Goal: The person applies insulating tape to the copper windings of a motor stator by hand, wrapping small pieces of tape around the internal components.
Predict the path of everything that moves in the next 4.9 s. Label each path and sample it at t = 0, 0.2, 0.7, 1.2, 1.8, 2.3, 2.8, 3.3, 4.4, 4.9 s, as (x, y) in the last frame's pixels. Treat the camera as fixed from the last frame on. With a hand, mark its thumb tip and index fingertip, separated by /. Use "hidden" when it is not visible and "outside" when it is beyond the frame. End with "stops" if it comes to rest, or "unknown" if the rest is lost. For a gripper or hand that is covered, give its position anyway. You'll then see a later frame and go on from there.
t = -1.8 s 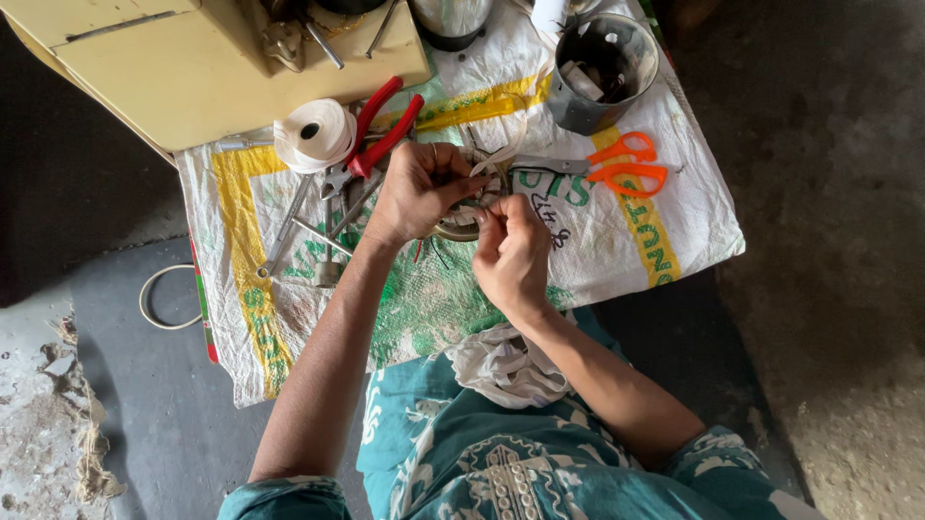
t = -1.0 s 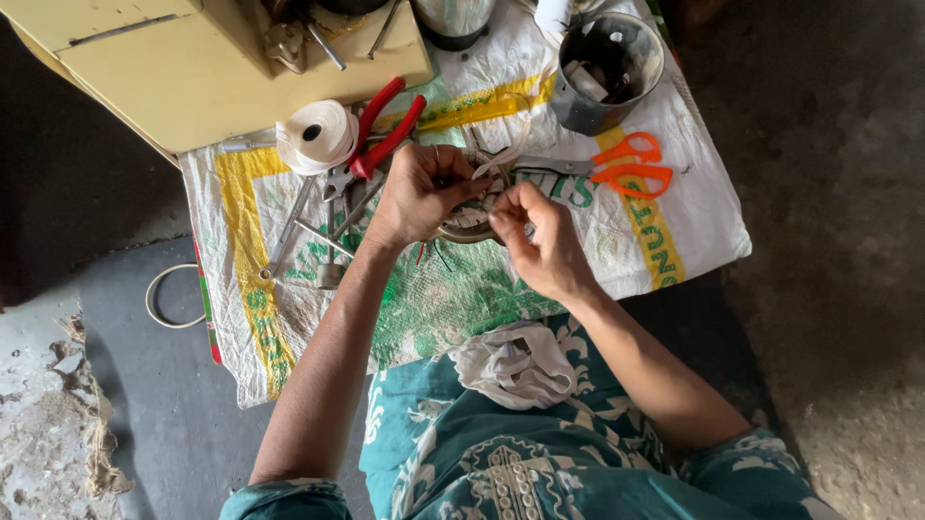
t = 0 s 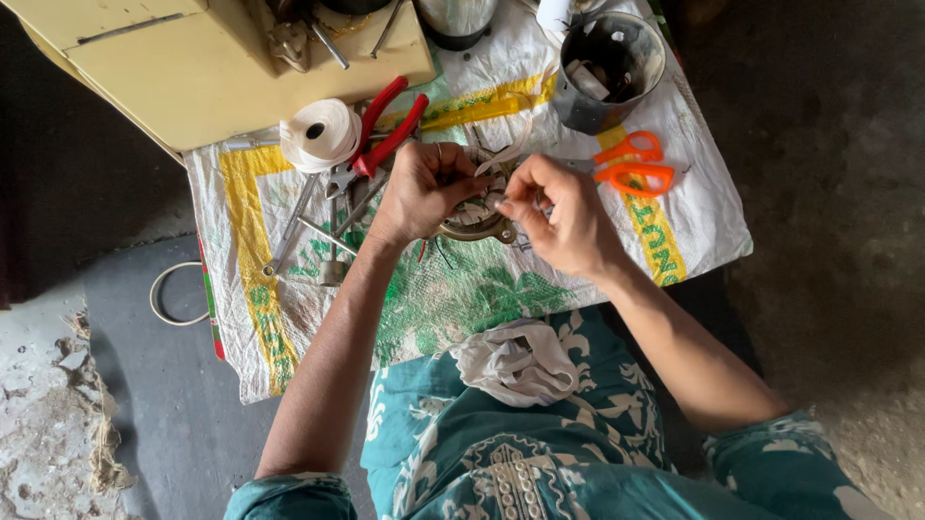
right hand: (501, 203)/(516, 204) (486, 221)/(498, 222) (482, 214)/(494, 220) (500, 208)/(506, 213) (493, 213)/(501, 213) (493, 205)/(499, 206) (499, 210)/(508, 210) (493, 214)/(500, 214) (495, 222)/(500, 216) (496, 213)/(501, 213)

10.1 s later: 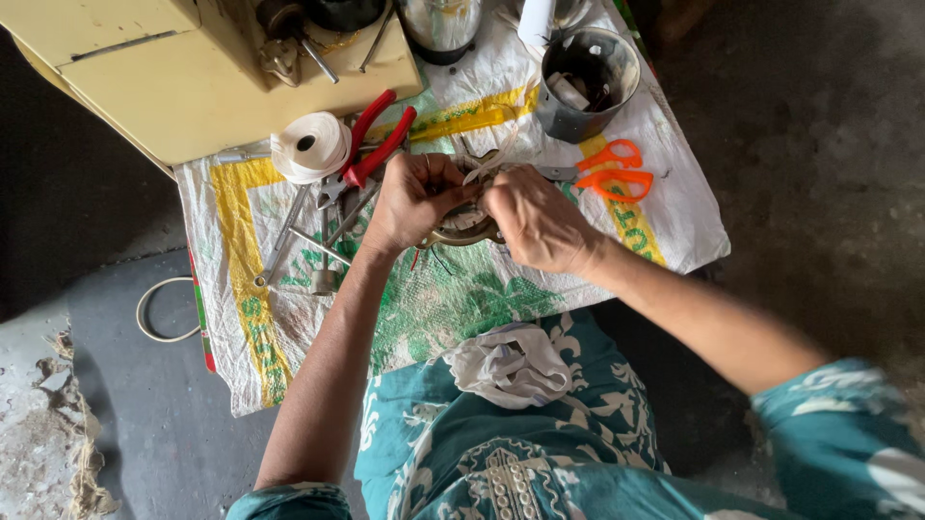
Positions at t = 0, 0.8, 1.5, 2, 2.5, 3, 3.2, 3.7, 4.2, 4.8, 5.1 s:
white insulating tape strip: (488, 165) (489, 163) (487, 167) (486, 164) (488, 164) (488, 164) (488, 164) (487, 173) (476, 177) (483, 184) (481, 177)
right hand: (497, 204)/(499, 206) (497, 217)/(492, 216) (482, 218)/(490, 221) (486, 217)/(498, 216) (482, 222)/(495, 221) (485, 223)/(501, 219) (498, 211)/(503, 213) (500, 180)/(509, 191) (480, 192)/(493, 192) (482, 168)/(497, 175) (494, 187)/(504, 182)

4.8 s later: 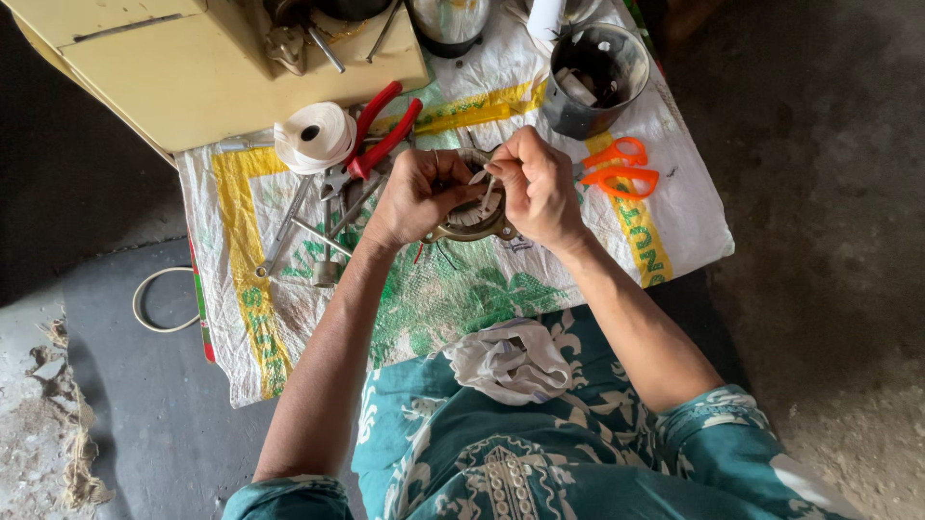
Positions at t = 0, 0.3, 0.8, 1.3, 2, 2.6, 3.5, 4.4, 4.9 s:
white insulating tape strip: (488, 176) (486, 169) (478, 169) (486, 175) (486, 175) (492, 178) (493, 172) (498, 196) (486, 199)
left hand: (473, 192)/(465, 192) (472, 184)/(467, 183) (471, 179)/(469, 179) (485, 195)/(474, 194) (480, 199)/(482, 192) (477, 207)/(496, 196) (497, 206)/(493, 193) (482, 199)/(487, 195) (477, 201)/(486, 195)
right hand: (488, 160)/(503, 168) (499, 179)/(509, 175) (494, 188)/(502, 191) (499, 174)/(509, 183) (497, 170)/(510, 181) (495, 174)/(497, 176) (497, 182)/(496, 180) (490, 206)/(499, 175) (487, 209)/(491, 195)

